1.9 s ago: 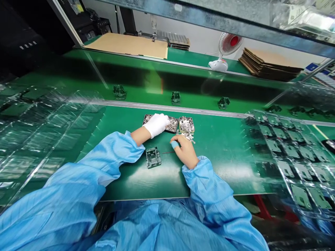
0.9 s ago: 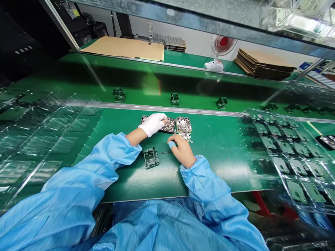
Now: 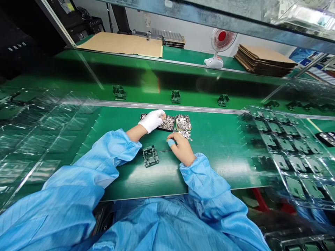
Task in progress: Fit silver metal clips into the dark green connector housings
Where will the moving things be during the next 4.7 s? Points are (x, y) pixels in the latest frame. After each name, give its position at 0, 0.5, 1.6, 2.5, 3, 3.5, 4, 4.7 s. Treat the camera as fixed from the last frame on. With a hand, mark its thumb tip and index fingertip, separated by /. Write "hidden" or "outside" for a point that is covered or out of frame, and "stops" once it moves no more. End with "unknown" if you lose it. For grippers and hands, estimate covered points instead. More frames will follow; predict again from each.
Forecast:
dark green connector housing: (150, 155) (150, 155) (150, 155) (149, 161) (150, 161) (150, 169) (150, 170) (146, 157)
left hand: (163, 120)/(164, 120) (163, 119)/(164, 120) (165, 147)/(159, 151) (149, 163)/(151, 151) (151, 165)/(153, 151) (147, 158)/(146, 160) (148, 157)/(147, 159) (143, 165)/(142, 150)
right hand: (170, 140)/(167, 141) (170, 140)/(167, 140) (164, 148)/(165, 149) (158, 157)/(155, 158) (158, 155)/(154, 155) (157, 160)/(151, 160) (158, 160)/(151, 160) (170, 150)/(164, 150)

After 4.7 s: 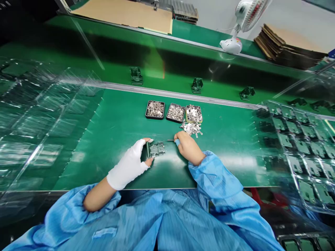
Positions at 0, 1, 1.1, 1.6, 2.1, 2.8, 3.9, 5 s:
dark green connector housing: (155, 149) (157, 152) (157, 151) (161, 144) (153, 153) (155, 159) (158, 155) (153, 158)
left hand: (151, 156)/(151, 141) (151, 158)/(152, 143) (152, 158)/(151, 143) (157, 161)/(152, 137) (155, 160)/(151, 140) (154, 146)/(155, 147) (156, 144)/(160, 146) (151, 144)/(154, 150)
right hand: (179, 143)/(173, 142) (174, 154)/(166, 153) (175, 154)/(167, 153) (162, 155)/(163, 153) (195, 143)/(191, 143) (158, 145)/(154, 145) (169, 147)/(163, 150) (159, 150)/(153, 148)

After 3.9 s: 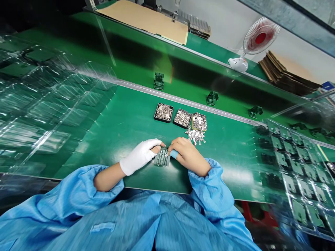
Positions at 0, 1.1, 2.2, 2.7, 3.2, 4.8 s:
dark green connector housing: (162, 157) (158, 159) (161, 158) (162, 157) (162, 157) (108, 59)
left hand: (162, 146)/(164, 148) (159, 145)/(160, 151) (161, 148)/(165, 147) (162, 146)/(163, 145) (158, 144)/(158, 133) (119, 58)/(108, 56)
right hand: (174, 151)/(167, 153) (165, 152)/(159, 150) (167, 150)/(165, 149) (166, 148)/(165, 146) (173, 143)/(171, 140) (171, 156)/(162, 147)

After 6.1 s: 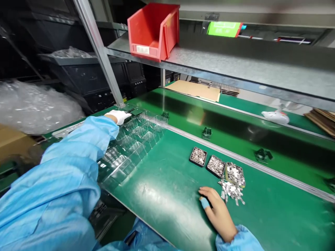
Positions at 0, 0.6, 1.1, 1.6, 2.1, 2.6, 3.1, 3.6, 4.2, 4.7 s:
dark green connector housing: (128, 117) (187, 157) (192, 209) (195, 206) stops
left hand: (129, 120)/(130, 117) (189, 169)/(189, 155) (195, 156)/(193, 157) (197, 154)/(194, 154) (195, 153)/(192, 154) (197, 153)/(196, 154) (199, 156)/(198, 158) (186, 180)/(187, 180) (202, 173)/(197, 176) (199, 162)/(199, 162)
right hand: (203, 199)/(199, 193) (197, 196)/(209, 172) (189, 216)/(187, 189) (189, 213)/(191, 188) (192, 213)/(191, 189) (195, 212)/(190, 189) (193, 211)/(191, 188) (210, 192)/(208, 182) (203, 175)/(200, 174) (212, 177)/(211, 176)

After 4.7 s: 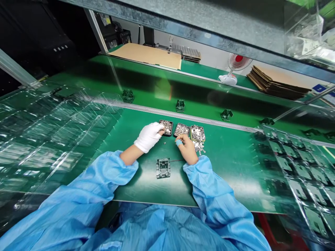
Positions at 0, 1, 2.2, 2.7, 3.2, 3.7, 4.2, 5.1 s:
left hand: (164, 132)/(165, 132) (164, 134)/(165, 133) (177, 161)/(168, 160) (164, 177)/(159, 154) (164, 172)/(163, 160) (165, 174)/(164, 161) (164, 164)/(167, 158) (167, 169)/(165, 157)
right hand: (177, 141)/(176, 141) (181, 145)/(178, 144) (172, 160)/(173, 160) (178, 155)/(178, 156) (169, 166)/(166, 169) (170, 166)/(168, 168) (170, 166)/(167, 167) (170, 160)/(168, 156)

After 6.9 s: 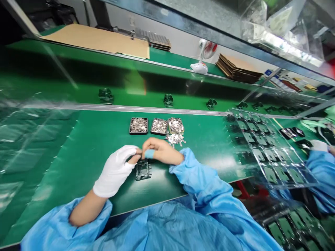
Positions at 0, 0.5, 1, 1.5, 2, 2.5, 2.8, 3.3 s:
dark green connector housing: (143, 170) (143, 170) (145, 170) (146, 169) (147, 169) (146, 170) (146, 174) (141, 162)
right hand: (145, 153)/(145, 149) (139, 156)/(142, 153) (157, 153)/(158, 154) (155, 162)/(152, 164) (156, 162)/(151, 163) (153, 165)/(147, 166) (153, 168)/(146, 168) (155, 161)/(151, 160)

